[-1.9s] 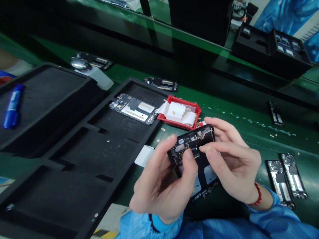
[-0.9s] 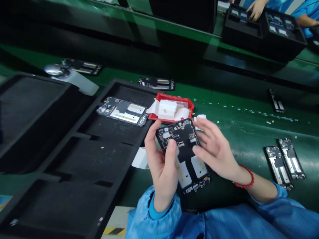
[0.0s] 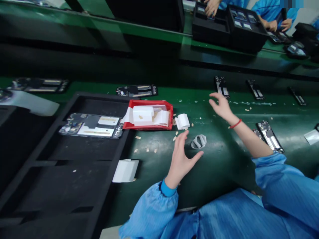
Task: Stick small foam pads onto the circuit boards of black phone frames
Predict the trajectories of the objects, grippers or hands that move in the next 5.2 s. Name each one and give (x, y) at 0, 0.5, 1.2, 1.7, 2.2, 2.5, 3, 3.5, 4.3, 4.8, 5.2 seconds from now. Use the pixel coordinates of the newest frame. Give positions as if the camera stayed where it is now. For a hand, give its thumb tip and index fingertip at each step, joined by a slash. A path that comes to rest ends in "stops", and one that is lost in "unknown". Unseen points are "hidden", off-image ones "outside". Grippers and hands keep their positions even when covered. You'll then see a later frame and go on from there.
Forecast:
white backing strip with small pads: (198, 141) (201, 157) (210, 160) (202, 157) (242, 185) (205, 182) (192, 148) (188, 158) (203, 174) (199, 191) (200, 193)
left hand: (201, 151)/(190, 136) (193, 146)/(194, 142) (192, 139)/(190, 139) (191, 146)/(183, 138) (223, 185)/(221, 166) (199, 154)/(199, 147) (186, 150)/(190, 135) (198, 193)/(205, 188) (195, 167)/(199, 165) (203, 176)/(200, 186) (205, 177)/(198, 183)
right hand: (209, 96)/(209, 93) (214, 154)/(198, 138) (230, 180)/(224, 165) (230, 159)/(228, 154) (239, 177)/(233, 178) (206, 157)/(206, 144) (191, 139)/(193, 138) (194, 132)/(194, 132) (199, 177)/(198, 162) (205, 176)/(206, 180) (204, 186)/(203, 187)

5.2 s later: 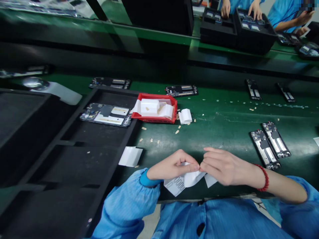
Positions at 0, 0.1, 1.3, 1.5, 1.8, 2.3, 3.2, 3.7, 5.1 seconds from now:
black phone frame: (181, 90) (181, 90) (181, 90) (181, 90) (181, 90) (192, 89) (154, 145) hidden (118, 153)
white backing strip with small pads: (194, 178) (205, 197) (201, 144) (203, 146) (204, 148) (199, 142) stops
right hand: (200, 175)/(200, 177) (203, 172)/(198, 165) (202, 145)/(206, 147) (203, 144)/(202, 138) (202, 145)/(195, 134) (197, 93)/(196, 88) (172, 131)/(174, 134) (166, 136)/(165, 136) (166, 148)/(167, 150)

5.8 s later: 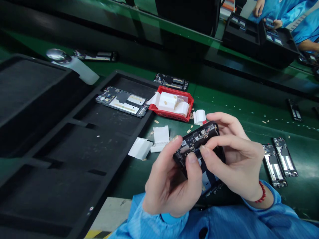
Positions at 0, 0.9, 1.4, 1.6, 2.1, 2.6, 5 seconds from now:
black phone frame: (202, 161) (200, 155) (170, 159) (174, 158) (203, 161) (203, 161) hidden
white backing strip with small pads: (214, 146) (214, 146) (214, 146) (212, 147) (219, 157) (215, 156) (202, 139)
left hand: (188, 150)/(176, 134) (192, 144)/(179, 131) (170, 140)/(166, 130) (171, 142)/(174, 135) (211, 150)/(213, 147) (209, 148)/(211, 149) unknown
right hand: (199, 148)/(202, 157) (204, 146)/(205, 149) (216, 144)/(216, 131) (213, 154)/(212, 144) (219, 149)/(214, 151) (216, 149)/(213, 150) (223, 166)/(233, 175)

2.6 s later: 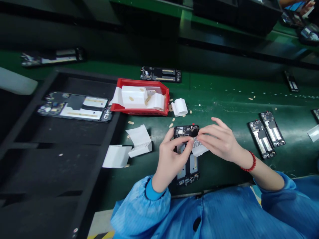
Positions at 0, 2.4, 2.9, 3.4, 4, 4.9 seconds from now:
black phone frame: (187, 155) hidden hidden (193, 161) (178, 149) (178, 144)
white backing strip with small pads: (199, 147) (183, 131) stops
tiny adhesive pad: hidden (194, 162) (193, 161) (188, 161) (178, 167) hidden
right hand: (200, 139)/(197, 141) (199, 161)/(209, 171) (198, 159)/(207, 171) (190, 158)/(204, 167) (182, 163)/(181, 173) (186, 162)/(173, 167)

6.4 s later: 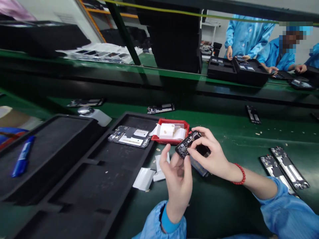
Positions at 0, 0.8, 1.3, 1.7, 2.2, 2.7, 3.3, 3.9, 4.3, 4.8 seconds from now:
black phone frame: (195, 153) (192, 157) (184, 162) (181, 182) (181, 175) (179, 172) (181, 171) (182, 168) (182, 168) (185, 170)
left hand: (188, 156)/(176, 145) (184, 163)/(188, 158) (176, 162)/(181, 158) (172, 168)/(167, 159) (175, 166)/(165, 156) (174, 167)/(164, 156) (175, 168)/(165, 158) (179, 166)/(165, 156) (182, 164)/(167, 154) (183, 161)/(169, 145)
right hand: (189, 152)/(192, 151) (187, 155)/(187, 156) (188, 152)/(190, 156) (178, 126)/(174, 128) (193, 153)/(192, 156) (184, 164)/(186, 169) (186, 164)/(186, 170) (186, 163)/(188, 170) (187, 162)/(188, 168) (186, 157)/(193, 156)

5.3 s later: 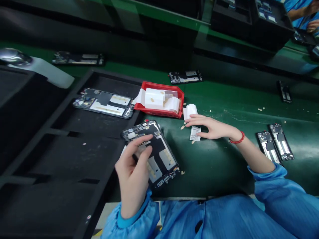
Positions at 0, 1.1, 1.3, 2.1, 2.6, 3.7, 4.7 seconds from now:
black phone frame: hidden (189, 154) (189, 154) (199, 150) (202, 146) (194, 147) (189, 148)
white backing strip with small pads: (195, 133) (199, 150) (200, 143) hidden hidden hidden hidden
tiny adhesive pad: hidden hidden (206, 140) (196, 146) (199, 152) (192, 156) hidden
right hand: (198, 133)/(187, 129) (199, 142)/(200, 144) (206, 141)/(208, 145) (198, 146)/(202, 152) (202, 152)/(209, 158) (200, 156)/(194, 163) (200, 150)/(187, 153)

